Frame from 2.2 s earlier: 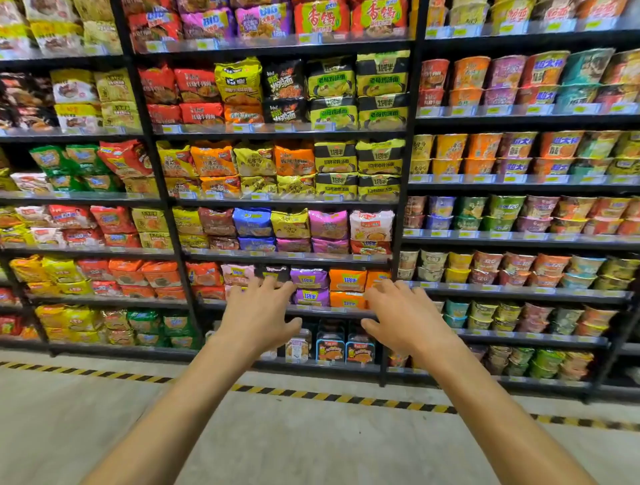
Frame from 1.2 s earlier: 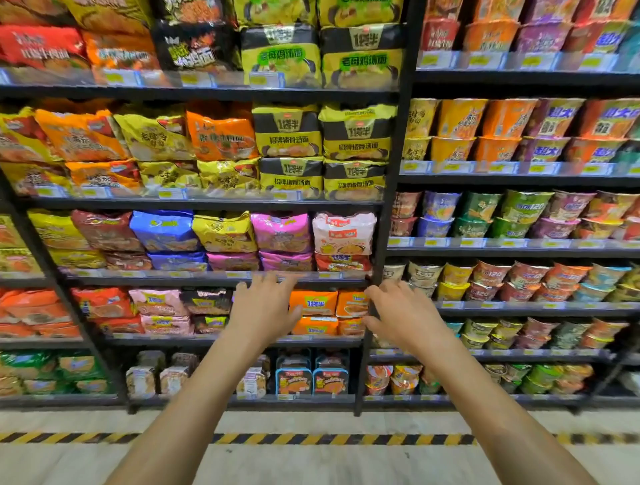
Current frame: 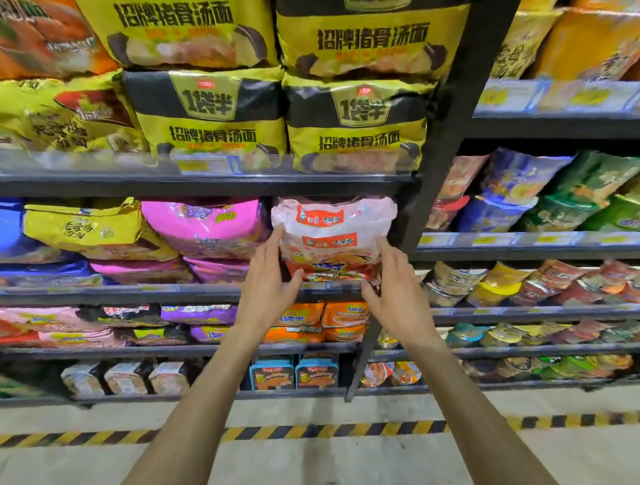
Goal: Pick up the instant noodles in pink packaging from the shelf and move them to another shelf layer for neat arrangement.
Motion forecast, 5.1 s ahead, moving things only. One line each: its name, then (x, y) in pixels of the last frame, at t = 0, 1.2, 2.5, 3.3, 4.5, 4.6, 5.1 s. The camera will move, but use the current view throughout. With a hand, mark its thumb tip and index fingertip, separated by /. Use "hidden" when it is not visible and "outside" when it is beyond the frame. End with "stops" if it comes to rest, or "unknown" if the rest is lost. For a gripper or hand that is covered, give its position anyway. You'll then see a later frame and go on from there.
pale pink instant noodle multipack: (333, 231) (333, 234) outside hidden hidden hidden hidden
left hand: (301, 271)/(279, 226) (317, 264)/(273, 216) unknown
right hand: (364, 280)/(381, 235) (348, 270)/(378, 218) outside unknown

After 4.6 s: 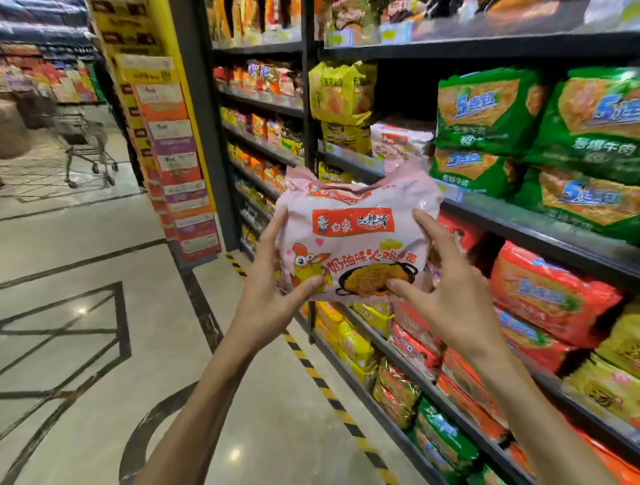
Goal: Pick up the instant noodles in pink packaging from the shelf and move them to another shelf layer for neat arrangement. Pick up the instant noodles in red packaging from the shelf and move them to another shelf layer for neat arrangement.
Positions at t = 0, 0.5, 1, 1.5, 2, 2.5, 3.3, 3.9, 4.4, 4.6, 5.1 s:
pale pink instant noodle multipack: (355, 234) (351, 161) (393, 113) (415, 106) (420, 106) stops
left hand: (322, 276)/(286, 208) (316, 179)/(295, 133) (348, 129)/(338, 91) (367, 126)/(356, 91) (378, 120)/(369, 89) (382, 115)/(375, 84) (370, 126)/(370, 96) (362, 140)/(371, 125) (377, 151)/(388, 140) (399, 168)/(413, 157) (457, 235)/(480, 222)
right hand: (385, 282)/(416, 207) (359, 190)/(379, 139) (379, 138)/(392, 95) (405, 139)/(407, 97) (413, 128)/(420, 91) (411, 122)/(426, 90) (401, 126)/(418, 91) (382, 149)/(400, 133) (395, 170)/(417, 160) (414, 190)/(442, 182) (488, 265)/(542, 256)

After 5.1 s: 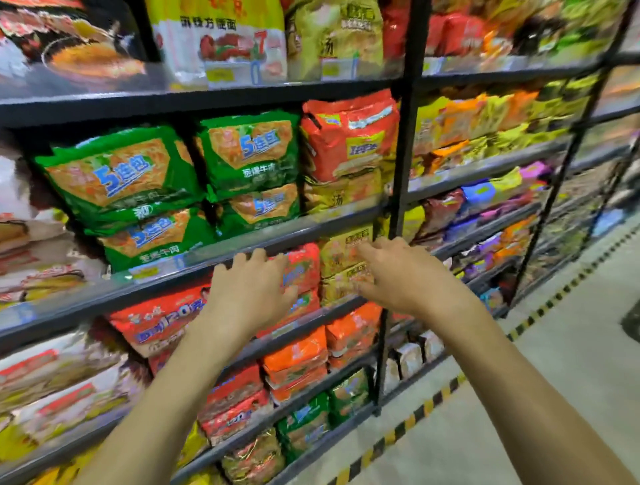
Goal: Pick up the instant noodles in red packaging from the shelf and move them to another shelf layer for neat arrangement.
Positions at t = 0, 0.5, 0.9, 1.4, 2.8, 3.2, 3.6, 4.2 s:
red instant noodle multipack: (350, 135) (350, 135) (350, 135) (350, 134) (354, 137) (381, 146) (443, 182) (583, 193)
left hand: (299, 284)/(285, 262) (364, 241)/(349, 226) (345, 189)/(332, 171) (343, 164)/(324, 129) (356, 161)/(332, 121) (374, 176)/(354, 130) (431, 207)/(418, 161) (559, 213)/(551, 172)
right hand: (354, 280)/(355, 249) (415, 245)/(417, 225) (408, 179)/(406, 161) (384, 152)/(394, 103) (378, 163)/(402, 110) (412, 170)/(428, 118) (471, 209)/(498, 156) (614, 222)/outside

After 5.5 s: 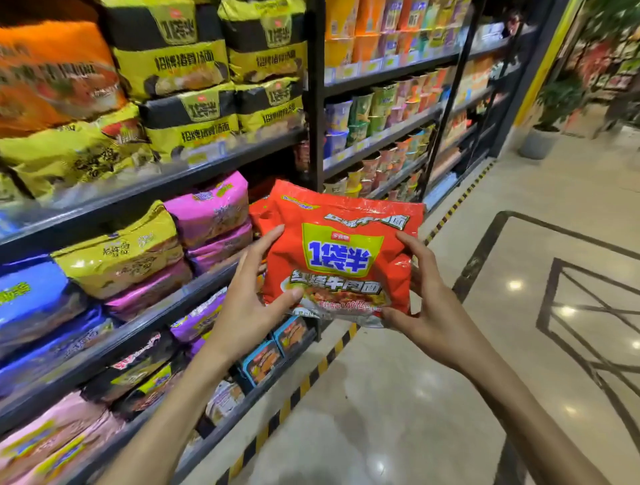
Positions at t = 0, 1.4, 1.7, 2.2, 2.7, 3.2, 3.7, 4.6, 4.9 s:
red instant noodle multipack: (340, 255) (302, 166) (295, 174) (288, 174) (287, 172) (290, 171) (292, 167) (284, 165) (286, 166)
left hand: (302, 287)/(282, 225) (286, 211)/(277, 190) (276, 215)/(271, 195) (268, 210)/(260, 188) (269, 199)/(255, 175) (272, 205)/(260, 177) (278, 208)/(265, 179) (279, 196)/(252, 172) (282, 200)/(258, 172)
right hand: (382, 310)/(397, 233) (324, 192)/(323, 156) (316, 194)/(314, 164) (306, 185)/(305, 157) (299, 181)/(299, 148) (300, 186)/(301, 151) (305, 184)/(303, 153) (288, 178)/(287, 149) (295, 182)/(292, 148)

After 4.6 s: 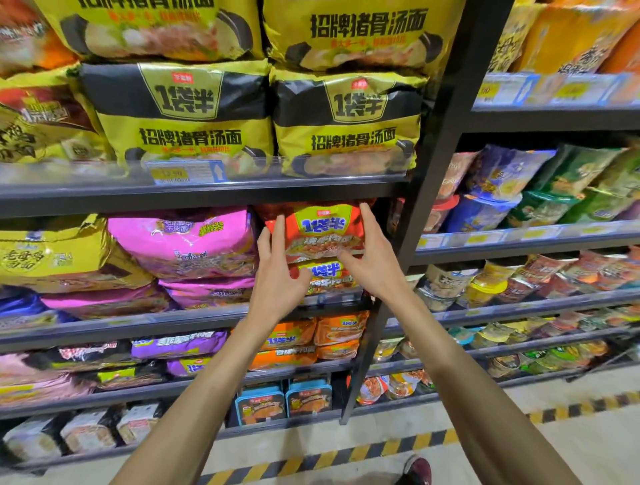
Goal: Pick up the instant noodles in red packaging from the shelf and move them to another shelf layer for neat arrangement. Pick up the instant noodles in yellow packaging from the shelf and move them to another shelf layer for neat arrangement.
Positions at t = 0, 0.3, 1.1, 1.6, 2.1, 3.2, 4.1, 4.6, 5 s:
red instant noodle multipack: (320, 230) (316, 235) (316, 240) (319, 248) (319, 248) hidden hidden hidden hidden
left hand: (303, 268)/(278, 216) (300, 279)/(280, 223) (290, 300)/(280, 252) (238, 350)/(231, 299) outside unknown
right hand: (334, 247)/(361, 200) (342, 259)/(366, 203) (354, 294)/(367, 239) (330, 345)/(327, 299) outside/(32, 405) unknown

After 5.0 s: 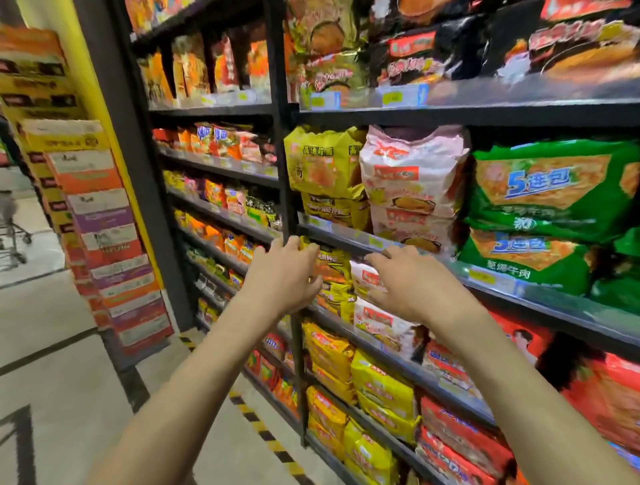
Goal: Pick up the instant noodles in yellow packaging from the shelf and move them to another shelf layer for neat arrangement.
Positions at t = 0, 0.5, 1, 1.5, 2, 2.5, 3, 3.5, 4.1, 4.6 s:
yellow instant noodle multipack: (324, 162) (324, 162) (324, 162) (320, 159) (333, 163) (326, 164) (327, 165) (325, 166) (317, 167) (294, 171)
left hand: (323, 273)/(313, 249) (286, 210)/(284, 193) (285, 173)/(285, 146) (303, 175)/(281, 136) (311, 182)/(292, 135) (301, 186)/(281, 145) (306, 186)/(288, 149) (303, 187)/(286, 149) (293, 191)/(277, 153) (266, 198)/(251, 158)
right hand: (365, 287)/(369, 258) (324, 225)/(332, 207) (319, 186)/(333, 173) (321, 181)/(339, 144) (327, 184)/(355, 148) (321, 187)/(348, 150) (320, 188)/(346, 150) (319, 189)/(342, 150) (313, 197)/(336, 156) (286, 205)/(306, 162)

